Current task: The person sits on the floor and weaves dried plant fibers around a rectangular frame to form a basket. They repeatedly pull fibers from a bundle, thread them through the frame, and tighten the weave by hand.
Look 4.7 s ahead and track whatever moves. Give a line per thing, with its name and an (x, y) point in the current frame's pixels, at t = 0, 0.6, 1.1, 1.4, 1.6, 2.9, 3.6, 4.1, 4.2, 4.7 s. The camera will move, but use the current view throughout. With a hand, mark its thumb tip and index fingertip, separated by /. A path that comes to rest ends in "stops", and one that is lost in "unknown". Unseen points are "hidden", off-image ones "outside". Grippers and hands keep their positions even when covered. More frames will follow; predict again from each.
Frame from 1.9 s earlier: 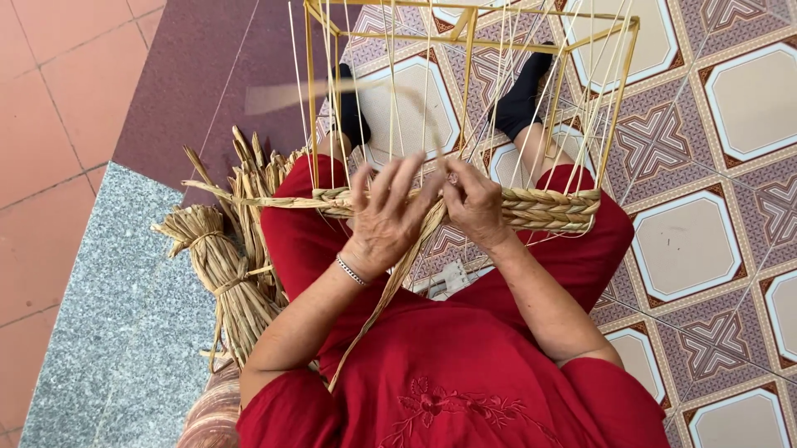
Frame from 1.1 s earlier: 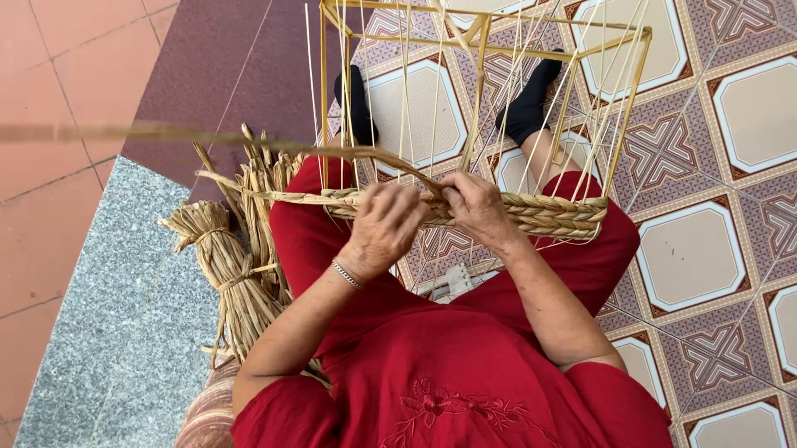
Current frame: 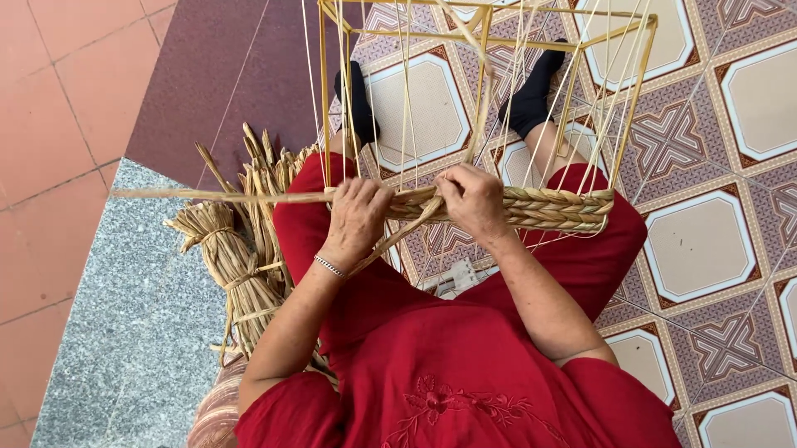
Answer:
dried fiber strand with dark tip: (389, 243) (274, 260) (349, 83) (314, 142) (313, 180) (286, 262) (374, 244) (360, 291) (347, 268) (276, 146)
orange-tan dried fiber strand: (268, 197) (260, 227) (279, 232) (225, 214) (380, 263) (300, 114) (269, 174) (261, 235) (253, 233) (253, 246)
left hand: (389, 200)/(388, 193) (363, 189)/(365, 189) (429, 177)/(411, 166) (411, 206)/(425, 202) (402, 202)/(393, 171) (414, 179)/(401, 166) (384, 201)/(369, 179) (382, 245)/(386, 205) (380, 219)/(382, 196) (391, 186)/(387, 180)
right hand: (438, 177)/(441, 182) (430, 197)/(425, 185) (438, 188)/(430, 180) (424, 184)/(422, 176) (425, 195)/(421, 190) (421, 194)/(414, 191) (410, 183)/(409, 184) (408, 181)/(407, 168) (396, 197)/(395, 181) (413, 192)/(406, 185)

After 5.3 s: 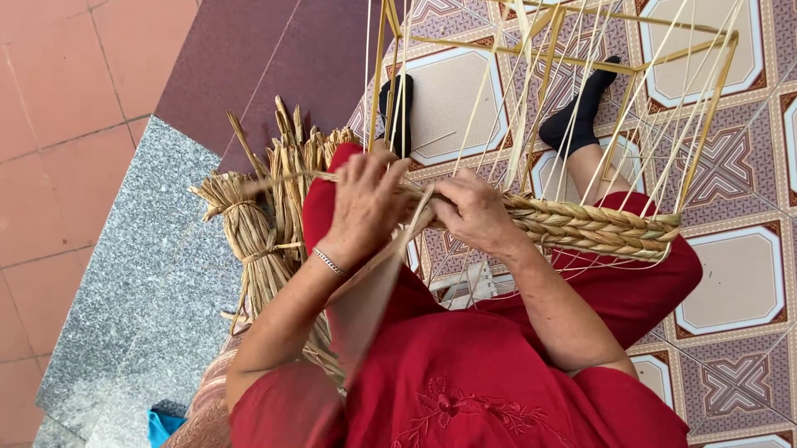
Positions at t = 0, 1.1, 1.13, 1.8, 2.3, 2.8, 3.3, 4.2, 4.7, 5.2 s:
dried fiber strand with dark tip: (318, 175) (290, 224) (291, 224) (411, 208) (404, 211) (310, 126) (393, 92) (384, 187) (299, 170) (378, 189)
orange-tan dried fiber strand: (380, 280) (350, 98) (362, 93) (308, 168) (283, 199) (277, 180) (287, 198) (254, 243) (372, 69) hidden
left hand: (417, 201)/(408, 175) (409, 182)/(407, 161) (413, 177)/(410, 162) (399, 184)/(400, 165) (389, 191)/(380, 181) (373, 178)/(380, 170) (393, 170)/(397, 176) (382, 209)/(365, 190) (384, 155)/(385, 145) (395, 150)/(398, 137)
right hand: (430, 199)/(431, 196) (433, 189)/(429, 184) (434, 189)/(430, 184) (424, 186)/(424, 182) (436, 171)/(445, 173) (420, 192)/(412, 177) (432, 178)/(424, 171) (413, 172)/(424, 170) (412, 173)/(411, 152) (392, 187)/(399, 180)

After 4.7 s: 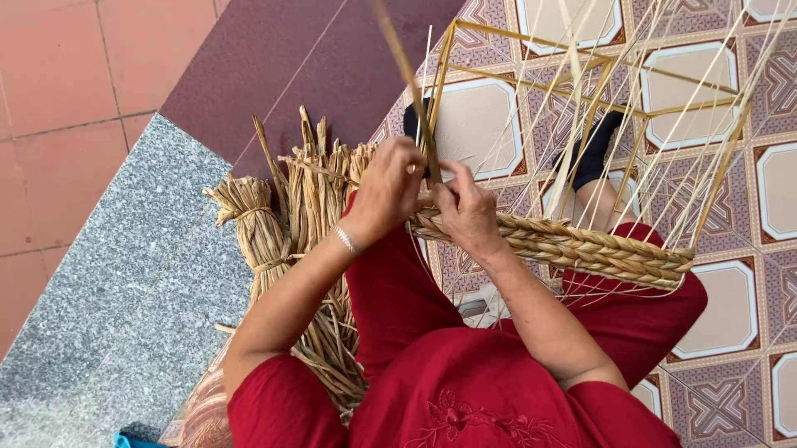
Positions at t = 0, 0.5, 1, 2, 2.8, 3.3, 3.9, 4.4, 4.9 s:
rectangular basket frame with woven rim: (578, 152) (574, 152) (569, 149) (564, 138) (562, 143) (563, 139) (563, 145) (567, 150) (570, 147)
dried fiber strand with dark tip: (326, 172) (395, 197) (394, 148) (385, 184) (403, 156) (415, 139) (423, 263) (430, 260) (425, 247)
orange-tan dried fiber strand: (411, 81) hidden hidden (495, 181) (481, 174) (337, 197) (475, 144) (422, 141) (486, 191)
left hand: (415, 165)/(418, 155) (419, 161)/(421, 149) (370, 162)/(371, 167) (408, 208)/(389, 201) (389, 192)/(399, 173) (407, 187)/(402, 165) (418, 179)/(419, 168) (414, 174)/(411, 162) (417, 193)/(416, 185)
right hand: (438, 184)/(440, 164) (415, 196)/(421, 191) (426, 194)/(424, 178) (421, 175)/(420, 174) (424, 182)/(421, 155) (436, 162)/(431, 143) (432, 251)/(417, 237) (427, 204)/(422, 180) (454, 188)/(467, 187)

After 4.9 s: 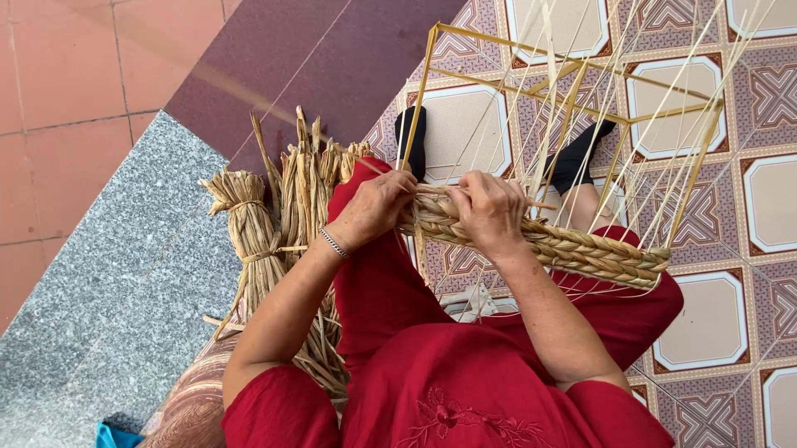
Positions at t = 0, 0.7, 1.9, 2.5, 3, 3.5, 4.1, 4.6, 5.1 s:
rectangular basket frame with woven rim: (558, 152) (560, 155) (536, 156) (539, 152) (534, 164) (566, 159) (584, 158) (582, 157) (574, 160)
orange-tan dried fiber strand: (479, 195) (441, 213) (481, 239) (493, 241) (475, 237) (475, 237) (450, 222) (473, 247) (496, 186)
long pale dried fiber strand: hidden hidden hidden hidden (389, 202) (666, 235) (313, 278) (613, 239) (618, 275)
left hand: (412, 194)/(410, 185) (425, 198)/(430, 178) (296, 153)/(295, 149) (303, 218)/(297, 215) (367, 233)/(366, 228) (452, 194)/(451, 179) (445, 213)/(441, 206) (447, 189)/(458, 154) (459, 199)/(456, 195)
right hand: (448, 191)/(461, 190) (449, 192)/(444, 182) (477, 214)/(495, 221) (483, 218)/(501, 222) (448, 201)/(443, 171) outside (470, 206)/(477, 208) (471, 237)/(470, 216) (486, 208)/(496, 173)

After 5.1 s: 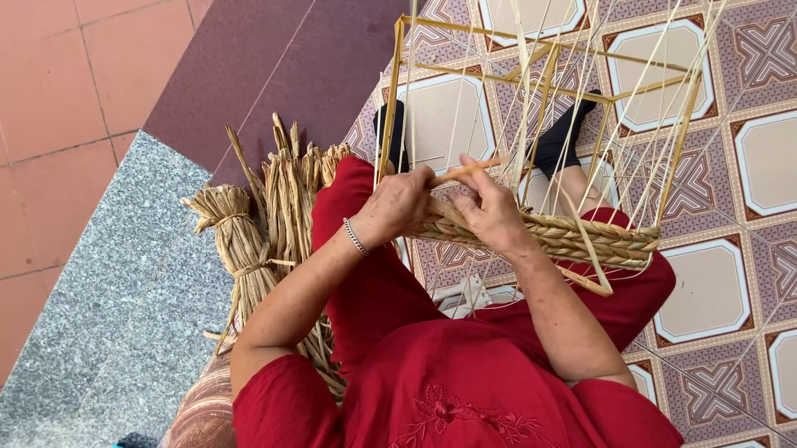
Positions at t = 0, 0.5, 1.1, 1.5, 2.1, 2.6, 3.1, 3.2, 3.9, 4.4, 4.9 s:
orange-tan dried fiber strand: (466, 171) hidden hidden hidden (476, 232) (476, 232) (476, 232) (476, 232) (476, 232) (476, 232) hidden
long pale dried fiber strand: (590, 249) (585, 261) (570, 248) (553, 238) (534, 161) (562, 182) (570, 200) (584, 207) (582, 271) (588, 284) (575, 120)
left hand: (427, 188)/(424, 184) (441, 205)/(437, 192) (436, 186)/(435, 147) (450, 194)/(455, 188) (454, 219)/(449, 206) (451, 190)/(449, 184) (450, 196)/(440, 187) (448, 200)/(441, 192) (449, 195)/(447, 158) (450, 222)/(451, 216) (462, 199)/(456, 196)
right hand: (454, 195)/(461, 158) (462, 189)/(465, 177) (479, 209)/(487, 214) (504, 251)/(513, 239) (513, 171)/(555, 166) (642, 181)/(660, 190) (652, 183)/(651, 172) (527, 194)/(522, 188) (485, 211)/(489, 207) (479, 195)/(479, 194) (466, 210)/(469, 210)

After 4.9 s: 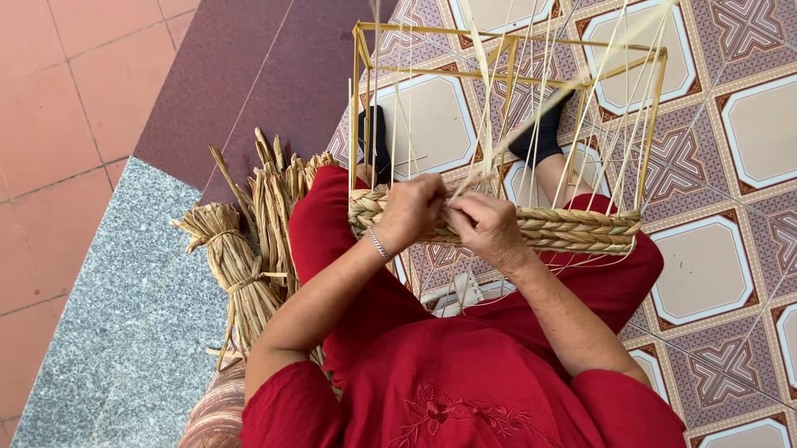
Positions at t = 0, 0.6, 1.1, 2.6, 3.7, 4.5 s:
rectangular basket frame with woven rim: (503, 132) (502, 130) (501, 129) (483, 133) (506, 140) (507, 140)
long pale dried fiber strand: (548, 106) (481, 241) (487, 256) (476, 261) (568, 239) (475, 196)
long pale dried fiber strand: hidden hidden hidden (449, 196) (447, 215) (657, 163)
left hand: (444, 195)/(438, 193) (444, 202)/(439, 190) (405, 150)/(403, 135) (387, 237)/(384, 219) (446, 210)/(436, 198) (450, 215)/(465, 200)
right hand: (447, 206)/(449, 206) (455, 194)/(472, 193) (460, 204)/(480, 212) (501, 160)/(472, 160) (452, 209)/(471, 205) (499, 178)/(509, 180)

